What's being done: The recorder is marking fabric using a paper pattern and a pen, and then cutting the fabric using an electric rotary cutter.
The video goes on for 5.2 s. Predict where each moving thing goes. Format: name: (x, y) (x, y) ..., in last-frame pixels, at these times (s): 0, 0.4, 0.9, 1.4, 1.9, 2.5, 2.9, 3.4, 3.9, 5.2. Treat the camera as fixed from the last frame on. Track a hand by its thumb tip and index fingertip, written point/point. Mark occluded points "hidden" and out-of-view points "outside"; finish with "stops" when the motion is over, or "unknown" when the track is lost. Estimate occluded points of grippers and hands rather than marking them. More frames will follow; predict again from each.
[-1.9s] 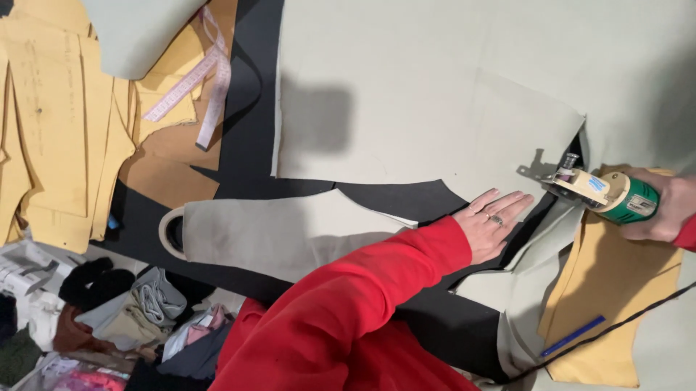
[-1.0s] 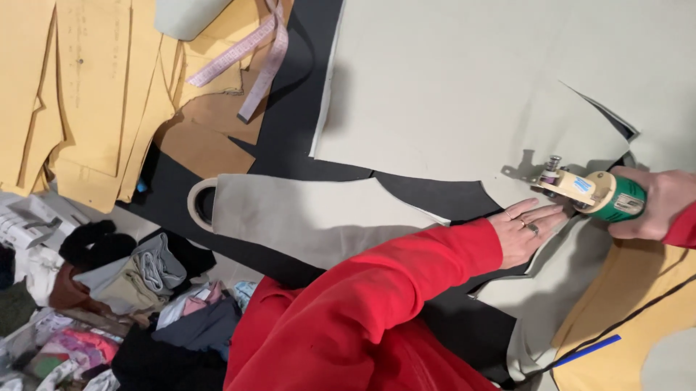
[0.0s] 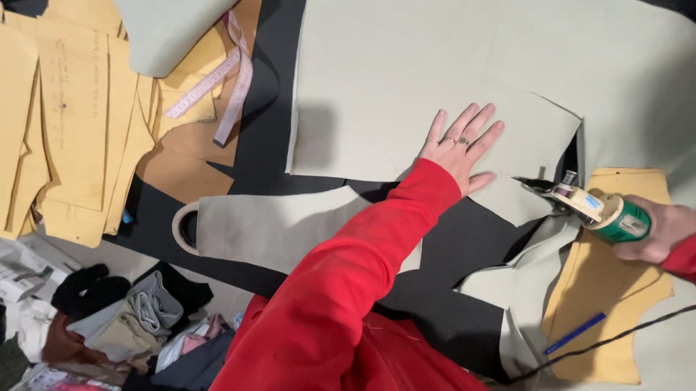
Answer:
green electric rotary cutter: (604, 212) (602, 259) (588, 334) (521, 351) (524, 372) outside outside outside outside (463, 219)
left hand: (491, 173)/(502, 119) (497, 177)/(505, 115) (547, 201)/(572, 151) outside/(504, 321) outside/(481, 351) outside/(482, 348) outside/(486, 352) outside/(491, 357) outside/(486, 351) (373, 166)/(384, 153)
right hand: (610, 248)/(610, 213) (569, 279)/(586, 256) (556, 336)/(572, 321) (487, 362)/(504, 332) outside outside outside outside outside (441, 233)/(467, 210)

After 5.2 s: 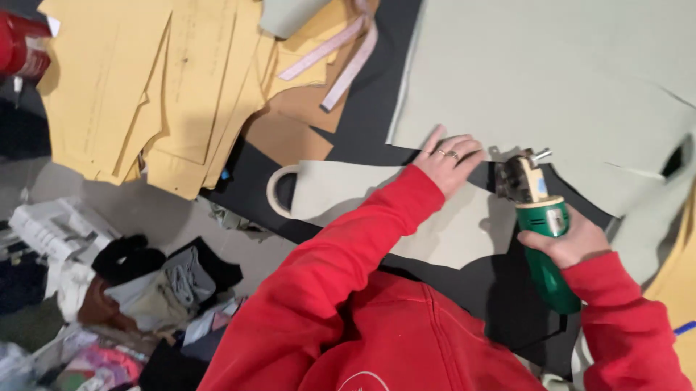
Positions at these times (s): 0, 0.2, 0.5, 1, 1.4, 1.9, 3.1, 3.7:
green electric rotary cutter: (541, 223) (537, 213) (546, 198) (549, 169) (539, 145) (521, 121) (469, 144) (430, 138)
triangular gray fabric scrap: hidden hidden hidden hidden hidden (428, 122) (357, 140) (349, 139)
left hand: (459, 165)/(475, 153) (461, 172)/(480, 155) (464, 173)/(480, 156) (465, 169)/(480, 155) (463, 164)/(477, 153) (461, 159)/(473, 150) (359, 130)/(348, 128) (403, 75)/(412, 71)
right hand: (521, 234)/(541, 216) (521, 228)/(542, 206) (529, 214)/(545, 189) (535, 194)/(549, 163) (531, 173)/(543, 138) (517, 150)/(523, 114) (449, 162)/(467, 148) (409, 128)/(439, 134)

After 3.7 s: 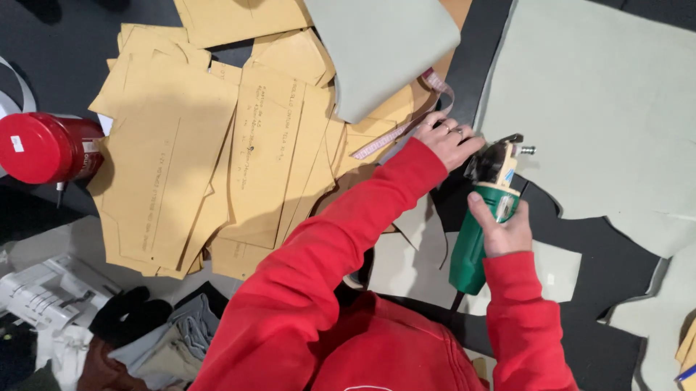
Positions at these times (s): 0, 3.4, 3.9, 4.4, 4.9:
green electric rotary cutter: (492, 206) hidden hidden (665, 157) (659, 129)
left hand: (464, 141)/(474, 139) (663, 372)/(679, 359) (612, 174)/(630, 148) (608, 170)/(625, 150) (602, 167)/(623, 148)

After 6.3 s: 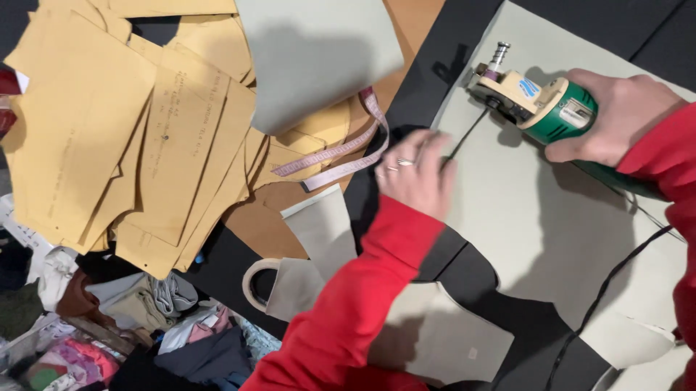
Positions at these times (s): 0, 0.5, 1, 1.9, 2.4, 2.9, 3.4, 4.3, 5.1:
green electric rotary cutter: (549, 109) (618, 179) (667, 375) outside outside outside outside (494, 372) (531, 343)
plain gray fabric trouser panel: (555, 223) (555, 223) (555, 223) (486, 358) (482, 367) (481, 340) (481, 315) stops
narrow gray fabric strip: (451, 125) (409, 191) (125, 212) hidden hidden hidden hidden hidden hidden
curved gray fabric scrap: hidden hidden (590, 278) (587, 371) (598, 388) (574, 364) stops
left hand: (450, 162)/(445, 135) (384, 229)/(371, 213) (174, 218)/(134, 202) (399, 329)/(421, 327) outside (431, 351)/(445, 346) (440, 345)/(459, 348) (440, 341)/(450, 342) (445, 339)/(454, 340)
right hand: (553, 155)/(570, 86) (577, 221)/(625, 166) (622, 377)/(645, 364) outside outside outside outside (472, 371)/(500, 361) (511, 339)/(529, 327)

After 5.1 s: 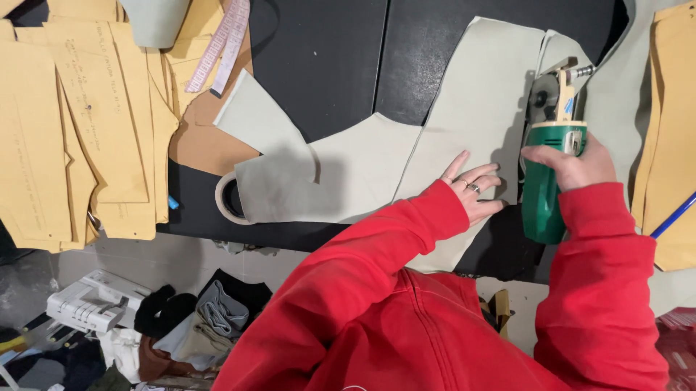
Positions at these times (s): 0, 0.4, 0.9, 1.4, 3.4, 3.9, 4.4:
green electric rotary cutter: (555, 147) (564, 96) (654, 127) (578, 243) hidden hidden hidden
plain gray fabric trouser panel: (478, 125) (478, 125) (478, 125) (478, 125) hidden hidden (413, 172)
triangular gray fabric scrap: (262, 124) (262, 124) (262, 124) (262, 124) (319, 73) (178, 258) hidden
curved gray fabric scrap: (565, 52) (565, 52) (565, 52) (545, 67) hidden hidden hidden
left hand: (486, 211)/(495, 207) (487, 209)/(498, 204) (492, 215)/(515, 193) (524, 96)/(528, 72) (326, 93)/(319, 86) (176, 264)/(175, 259) (259, 187)/(278, 154)
right hand: (532, 152)/(547, 139) (542, 103)/(560, 92) (615, 146)/(637, 130) (552, 238)/(591, 239) unknown

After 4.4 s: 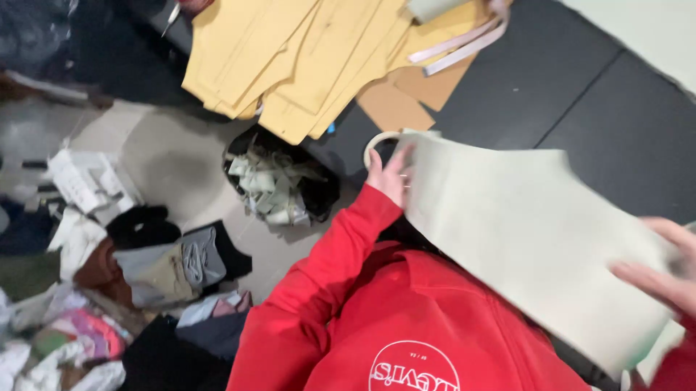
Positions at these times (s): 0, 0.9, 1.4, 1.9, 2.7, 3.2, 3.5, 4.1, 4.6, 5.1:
green electric rotary cutter: hidden outside outside outside outside outside outside outside (648, 294) (646, 254)
gray fabric panel with white sticker: (512, 200) (512, 200) (512, 200) (541, 211) (599, 133) (561, 226) (493, 186) (490, 194) outside outside
plain gray fabric trouser panel: (533, 234) (461, 267) (580, 151) (582, 146) (567, 174) (549, 232) (486, 191) (487, 200) outside outside
left hand: (393, 163)/(416, 151) (381, 195)/(387, 178) (432, 130)/(423, 108) (435, 160)/(430, 140) (482, 106)/(475, 88) (442, 159)/(447, 170) (427, 149)/(424, 144) (477, 165)/(454, 145) outside (468, 177)/(482, 169)

